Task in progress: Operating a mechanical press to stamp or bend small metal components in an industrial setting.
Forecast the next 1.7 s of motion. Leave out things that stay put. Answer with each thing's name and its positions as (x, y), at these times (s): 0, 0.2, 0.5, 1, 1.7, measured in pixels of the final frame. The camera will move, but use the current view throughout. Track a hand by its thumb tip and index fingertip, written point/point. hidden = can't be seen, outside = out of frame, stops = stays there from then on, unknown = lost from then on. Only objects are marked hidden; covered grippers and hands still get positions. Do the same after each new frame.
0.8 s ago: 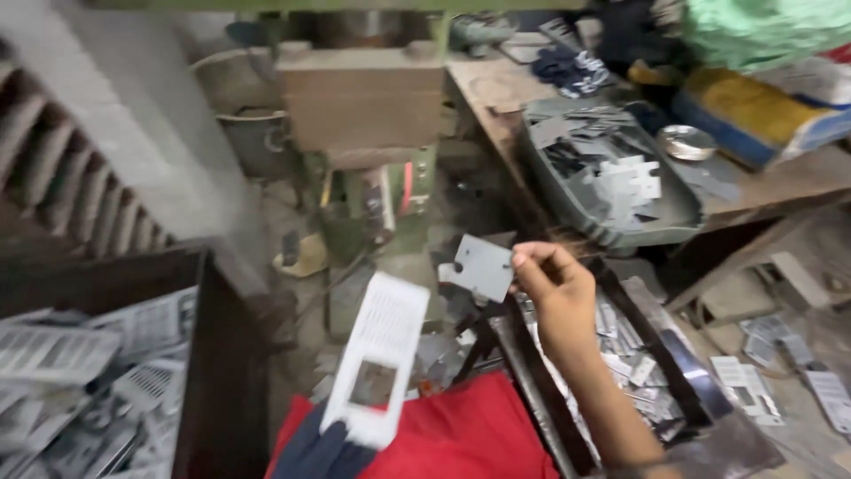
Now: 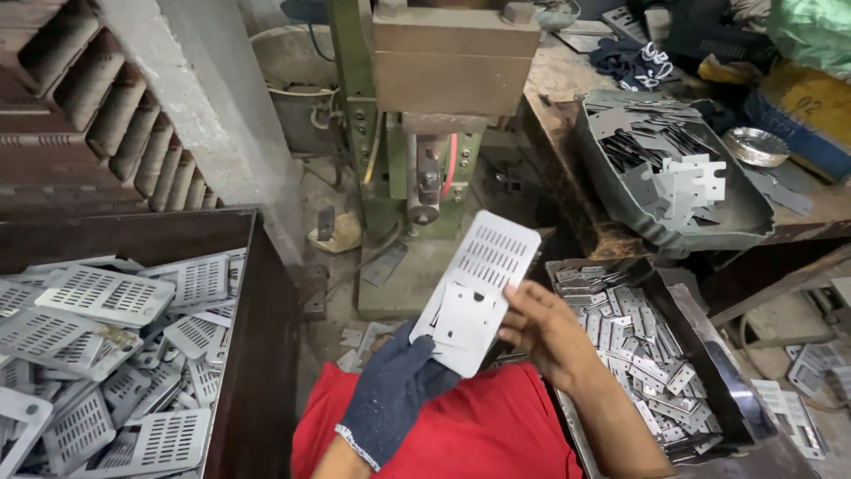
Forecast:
left hand: (426, 341)/(439, 321) (426, 345)/(435, 331) (419, 330)/(425, 320) stops
right hand: (514, 291)/(514, 283) (499, 310)/(493, 294) (497, 320)/(491, 301) stops

